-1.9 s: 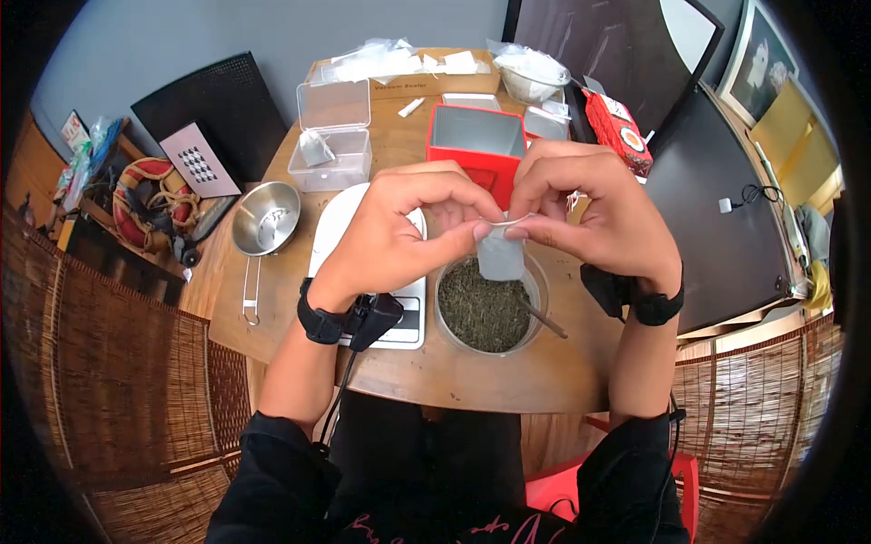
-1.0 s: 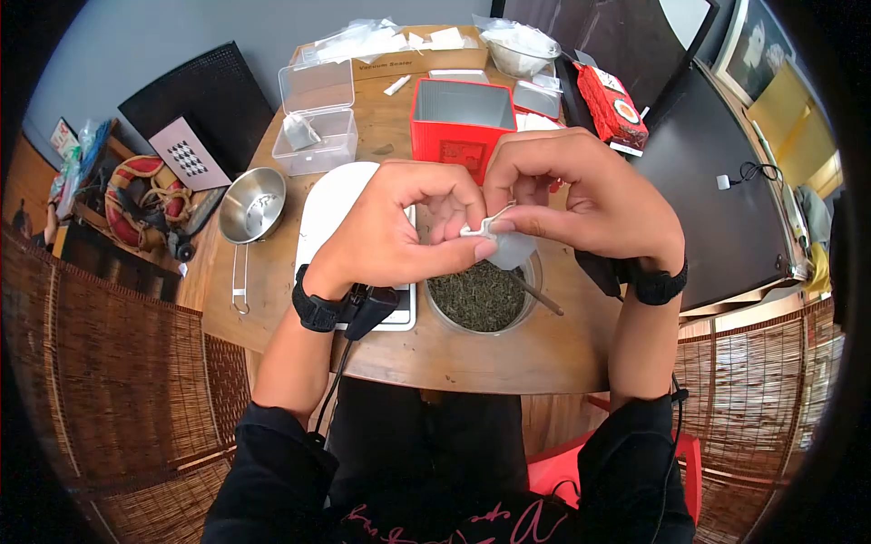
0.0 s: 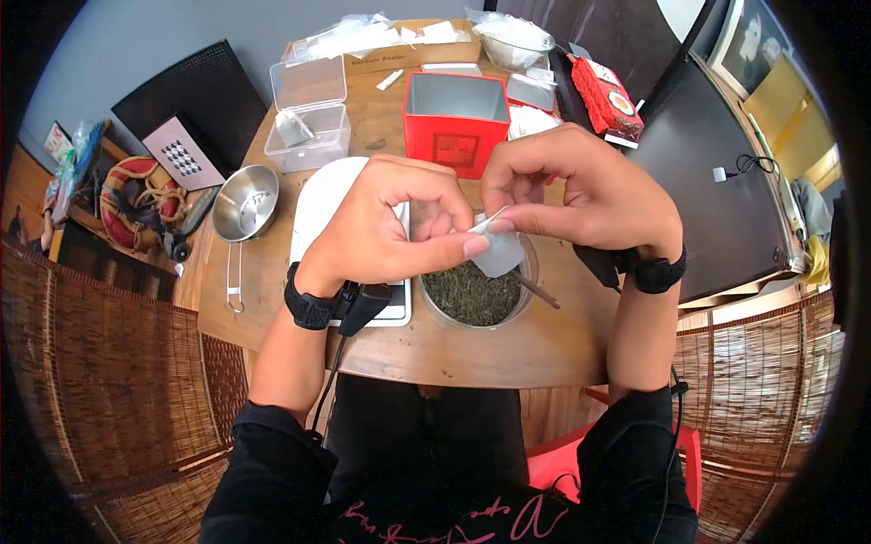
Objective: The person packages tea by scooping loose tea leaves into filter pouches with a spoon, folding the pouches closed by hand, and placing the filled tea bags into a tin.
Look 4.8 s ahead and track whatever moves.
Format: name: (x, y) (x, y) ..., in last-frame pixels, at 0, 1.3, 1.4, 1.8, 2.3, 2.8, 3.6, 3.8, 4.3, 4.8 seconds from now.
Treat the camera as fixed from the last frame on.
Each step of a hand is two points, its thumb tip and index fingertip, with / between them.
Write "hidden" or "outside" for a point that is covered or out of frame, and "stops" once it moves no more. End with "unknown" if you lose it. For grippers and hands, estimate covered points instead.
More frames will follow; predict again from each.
white filter tea pouch: (498, 249) (480, 182) (484, 172) (481, 208) (482, 230) (486, 228) (484, 237) (481, 240) (489, 231) (490, 233)
left hand: (474, 248)/(456, 232) (473, 226)/(472, 186) (468, 207)/(467, 176) (463, 211)/(464, 187) (462, 235)/(462, 206) (456, 217)/(453, 200) (456, 213)/(455, 201) (456, 217)/(455, 207) (455, 188)/(463, 165) (462, 210)/(465, 193)
right hand: (503, 227)/(503, 209) (519, 183)/(533, 171) (528, 184)/(544, 170) (513, 187)/(518, 167) (494, 212)/(498, 200) (511, 208)/(507, 199) (516, 216)/(515, 208) (514, 219)/(515, 212) (521, 214)/(523, 206) (518, 210)/(519, 200)

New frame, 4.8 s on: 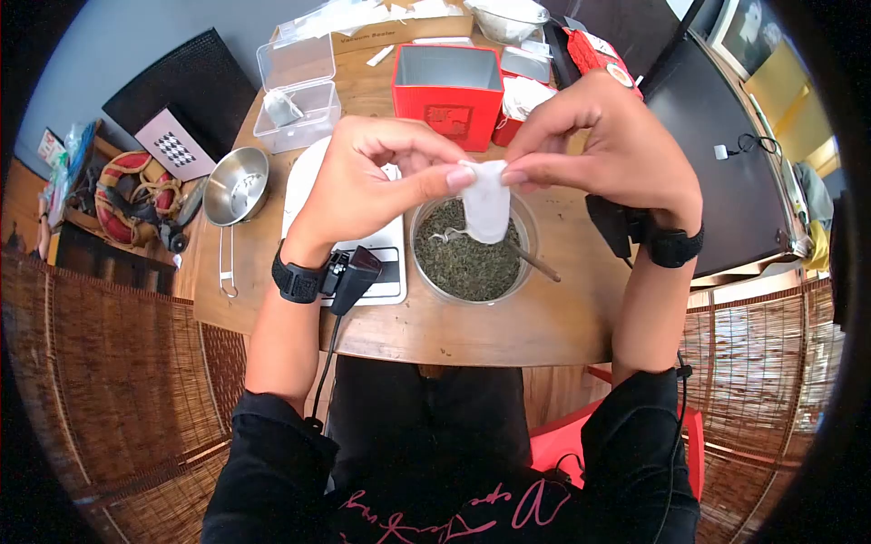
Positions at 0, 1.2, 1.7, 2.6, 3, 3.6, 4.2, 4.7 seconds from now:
white filter tea pouch: (486, 201) (497, 190) (589, 56) hidden hidden hidden hidden hidden
white filter tea pouch: (282, 109) (282, 109) (282, 109) (282, 109) hidden hidden (275, 100) (327, 50)
left hand: (455, 178)/(458, 160) (452, 163)/(451, 156) (440, 135)/(439, 144) (402, 103)/(397, 107) (332, 114)/(279, 96) (336, 118)/(279, 100) (340, 117)/(279, 102) (344, 78)/(310, 48)
right hand: (514, 175)/(516, 166) (523, 177)/(520, 161) (608, 48)/(608, 72) (545, 119)/(545, 115) (543, 120)/(545, 116) (544, 118)/(547, 116) (545, 120)/(545, 117) (547, 101)/(551, 98)

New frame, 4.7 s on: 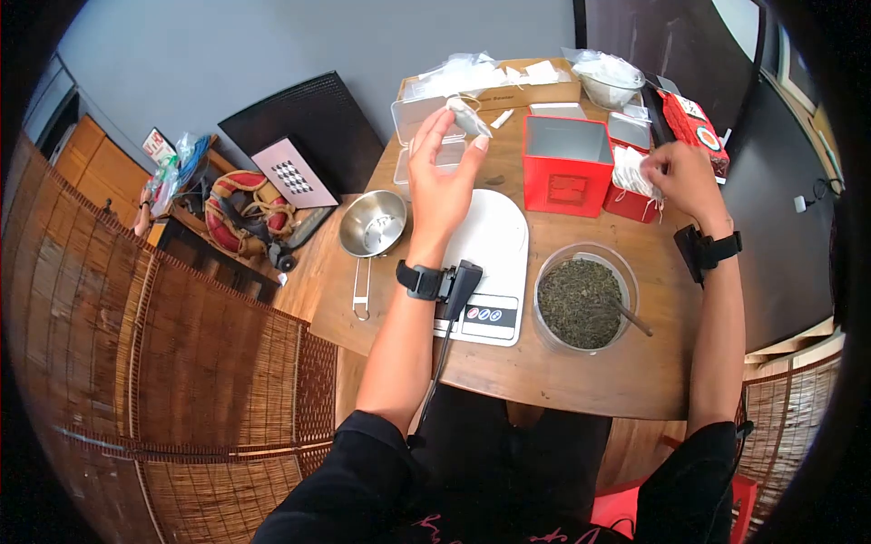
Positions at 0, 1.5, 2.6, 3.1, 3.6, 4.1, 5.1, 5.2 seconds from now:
white filter tea pouch: (468, 120) (566, 174) (569, 205) (558, 197) (555, 213) (549, 218) (558, 220) (559, 220)
left hand: (482, 145)/(450, 113) (552, 181)/(550, 164) (552, 191)/(549, 188) (544, 171)/(549, 175) (547, 174)/(553, 180) (541, 164)/(555, 183) (551, 182)/(558, 187) (550, 187)/(555, 187)
right hand: (648, 171)/(651, 167) (587, 173)/(592, 173) (588, 216)/(587, 198) (582, 202)/(591, 183) (574, 218)/(579, 209) (571, 223)/(568, 210) (581, 210)/(584, 200) (583, 219)/(587, 209)

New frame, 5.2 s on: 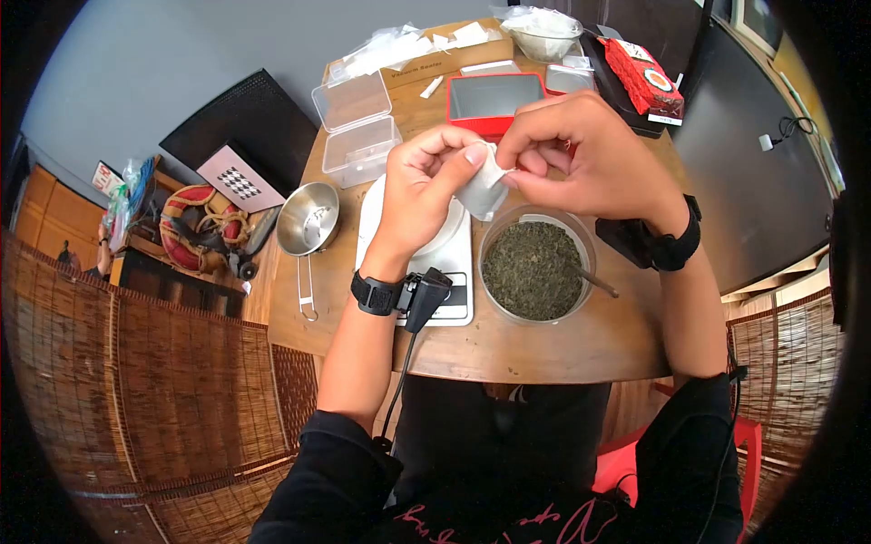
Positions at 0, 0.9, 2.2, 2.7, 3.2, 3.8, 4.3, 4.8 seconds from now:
white filter tea pouch: (483, 185) (490, 183) (536, 200) (539, 216) (543, 214) (533, 205) stops
left hand: (475, 149)/(483, 149) (479, 146)/(488, 148) (512, 213)/(507, 168) (510, 212)/(507, 188) (511, 212)/(510, 184) (497, 198)/(499, 174) stops
right hand: (516, 180)/(519, 167) (521, 181)/(535, 175) (534, 208)/(534, 184) (538, 209)/(544, 188) (548, 204)/(545, 192) (555, 195)/(542, 166) (561, 203)/(546, 169) (572, 198)/(564, 179)

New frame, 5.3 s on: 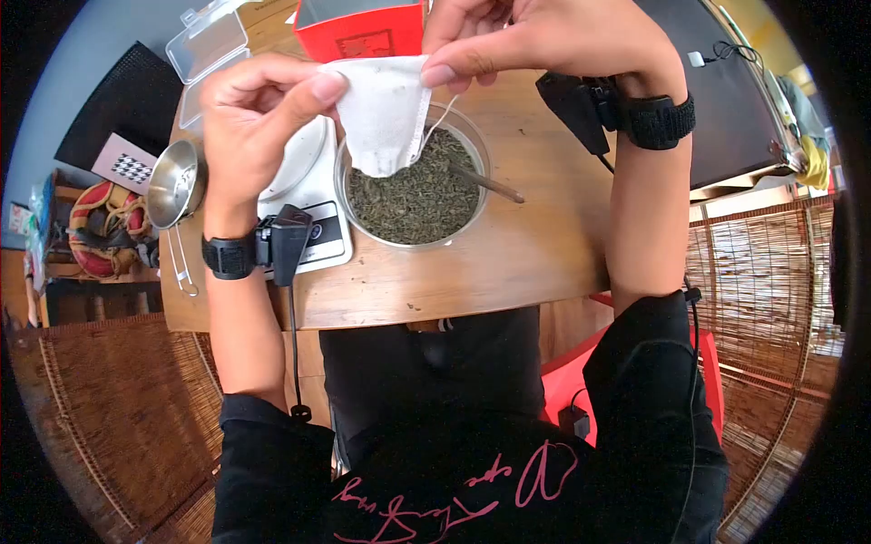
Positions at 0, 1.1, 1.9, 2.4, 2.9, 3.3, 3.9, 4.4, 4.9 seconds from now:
clear round tub of tea leaves: (412, 182) (412, 182) (412, 182) (409, 163) (400, 135) (403, 137) stops
brown spoon: (491, 185) (491, 185) (491, 185) (491, 185) (446, 93) (383, 67) (392, 79) (364, 84) (394, 67)
left hand: (344, 90)/(344, 77) (343, 78)/(344, 78) (395, 115)/(380, 105) (382, 102)/(381, 100) (355, 85)/(359, 79) (356, 82)/(367, 78) (358, 83)/(371, 77) stops
right hand: (439, 99)/(433, 84) (428, 115)/(428, 93) (474, 18)/(507, 2) (470, 57)/(474, 27) (482, 94)/(466, 75) (380, 42)/(385, 54) (378, 20)/(389, 46) (343, 20)/(366, 54) (378, 8)/(406, 37)

